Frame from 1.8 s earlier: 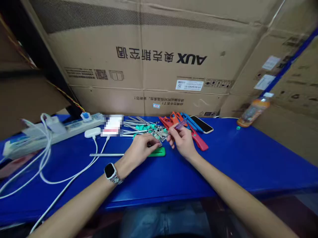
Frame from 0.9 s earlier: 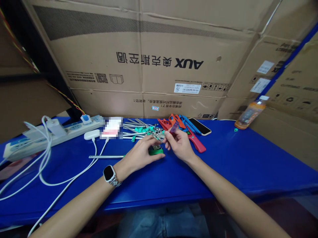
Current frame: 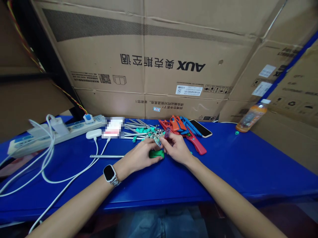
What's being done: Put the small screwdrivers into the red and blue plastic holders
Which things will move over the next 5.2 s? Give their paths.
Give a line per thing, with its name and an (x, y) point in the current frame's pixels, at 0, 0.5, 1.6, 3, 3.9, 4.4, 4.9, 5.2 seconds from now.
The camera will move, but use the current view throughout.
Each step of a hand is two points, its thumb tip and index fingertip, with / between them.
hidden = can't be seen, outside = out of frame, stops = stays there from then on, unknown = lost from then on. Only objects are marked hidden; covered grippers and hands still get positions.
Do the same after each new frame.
small red-handled screwdriver: (166, 138) (173, 134) hidden hidden (172, 134) (170, 136) hidden hidden
left hand: (161, 157)/(161, 152) (173, 125)/(167, 127) (172, 129)/(173, 125) (172, 131)/(169, 132) (162, 157)/(162, 153) stops
right hand: (159, 139)/(161, 144) (155, 142)/(163, 147) (164, 137)/(165, 139) (160, 138)/(169, 139) (161, 134)/(160, 126) (162, 129)/(172, 129) (161, 131)/(171, 131) (167, 130)/(163, 130)

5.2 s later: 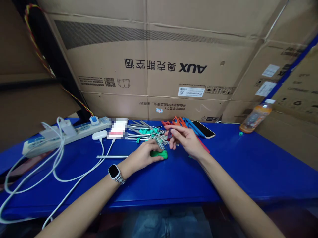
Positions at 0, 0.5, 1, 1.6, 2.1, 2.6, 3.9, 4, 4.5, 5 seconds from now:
green long-neck lighter: (154, 154) (153, 154) (156, 154) (157, 156) (165, 152) (160, 137) (135, 160) (134, 161) (136, 163) (145, 154)
small red-handled screwdriver: (166, 136) (168, 134) (179, 150) (175, 160) stops
small green plastic collar: (195, 154) (195, 154) (195, 154) (195, 154) (195, 154) (195, 154) (172, 123) (172, 124) (172, 128) (154, 138)
left hand: (165, 159)/(163, 155) (166, 158)/(164, 155) (165, 160)/(165, 155) (164, 160)/(163, 155) (168, 156)/(172, 152) (159, 128)/(157, 136) (156, 138)/(152, 146) (155, 139)/(151, 148) (158, 140)/(151, 151) (151, 131)/(161, 138)
right hand: (170, 131)/(165, 130) (165, 134)/(166, 129) (167, 140)/(170, 140) (168, 140)/(169, 143) (166, 139)/(166, 152) (165, 140)/(164, 140) (170, 125)/(171, 124) (172, 122)/(172, 123) (172, 126)/(169, 124) (156, 139)/(156, 133)

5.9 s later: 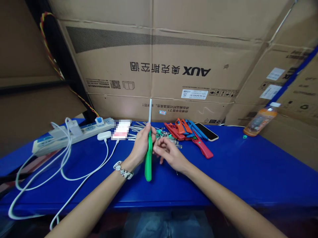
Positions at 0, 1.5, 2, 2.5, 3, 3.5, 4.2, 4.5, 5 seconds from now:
green long-neck lighter: (150, 149) (157, 145) (157, 135) (162, 129) (164, 117) (158, 120) stops
small green plastic collar: (150, 131) (148, 131) (145, 126) (153, 124) (156, 115) hidden hidden hidden hidden
left hand: (152, 121)/(157, 132) (160, 131)/(160, 134) (150, 125)/(156, 129) (152, 129)/(151, 132) (149, 121)/(150, 121) (154, 127)/(150, 130) (154, 122)/(152, 125) (154, 120)/(154, 122) (157, 136)/(161, 136)
right hand: (154, 147)/(157, 147) (160, 137)/(158, 148) (166, 136)/(165, 146) (169, 134)/(169, 133) (169, 120)/(169, 118) (165, 122)/(166, 120) (166, 120)/(163, 118) (167, 118)/(166, 119) (169, 139)/(171, 142)

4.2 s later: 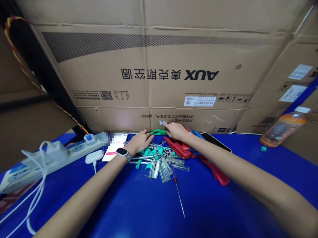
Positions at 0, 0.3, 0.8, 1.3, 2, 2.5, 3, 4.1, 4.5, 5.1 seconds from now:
green long-neck lighter: (157, 132) (158, 133) (158, 152) stops
red lighter shell half: (175, 147) (175, 147) (175, 147) (176, 146) (182, 145) (164, 181) (154, 203) (162, 192) (156, 204) (156, 204)
red lighter shell half: hidden hidden hidden (177, 143) (182, 142) (166, 174) (171, 169) (184, 153) (178, 154) hidden
left hand: (153, 135)/(152, 137) (153, 134)/(153, 135) (157, 158)/(162, 156) (166, 143)/(171, 141) (172, 140)/(173, 140) (162, 179)/(158, 178) (160, 169)/(159, 172) (151, 174)/(143, 183) (145, 156)/(148, 156) (153, 143)/(153, 140)
right hand: (168, 131)/(165, 129) (169, 130)/(167, 130) (172, 160)/(175, 163) (178, 152)/(183, 148) (187, 145)/(184, 142) (173, 178)/(169, 173) (173, 169)/(169, 163) (177, 154)/(180, 150) (169, 155)/(174, 154) (167, 157)/(170, 160)

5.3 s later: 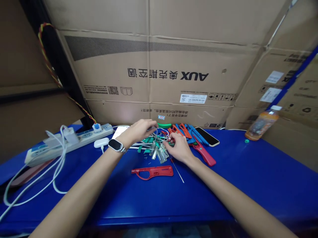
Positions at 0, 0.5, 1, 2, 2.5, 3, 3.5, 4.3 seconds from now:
clear lighter fuel tank with metal tube: (158, 137) (162, 138) (168, 147) (165, 154) (164, 159) (161, 159) (159, 162) (156, 164)
left hand: (156, 129)/(157, 129) (157, 123)/(156, 123) (149, 147)/(146, 153) (142, 159)/(143, 164) (148, 162)/(146, 159) (153, 165)/(155, 165) (150, 172)/(151, 174) (152, 175)/(152, 177)
right hand: (164, 142)/(168, 143) (153, 143)/(155, 141) (166, 152)/(170, 147) (160, 156)/(164, 160) (159, 165)/(161, 161) (156, 164)/(160, 159) (157, 164)/(159, 164) (158, 161)/(159, 162)

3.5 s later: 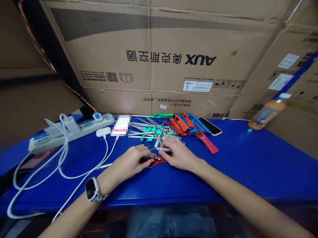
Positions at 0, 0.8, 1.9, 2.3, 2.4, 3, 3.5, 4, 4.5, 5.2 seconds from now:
red lighter shell half: (158, 161) (158, 157) (158, 155) (158, 155) (158, 154) (160, 153) (159, 153) (160, 153) (164, 155) (164, 153)
left hand: (153, 160)/(154, 162) (155, 162)/(155, 165) (157, 159)/(159, 159) (156, 159)/(158, 161) (156, 159)/(158, 160) (161, 159)/(162, 149) (161, 159)/(160, 153) (162, 155)/(161, 149) (167, 150)/(164, 153) (164, 159)/(165, 153)
right hand: (160, 153)/(162, 153) (160, 150)/(162, 151) (161, 153)/(164, 152) (162, 152)/(164, 152) (162, 152)/(164, 152) (167, 151)/(167, 150) (167, 153)/(166, 152) (168, 152)/(165, 150) stops

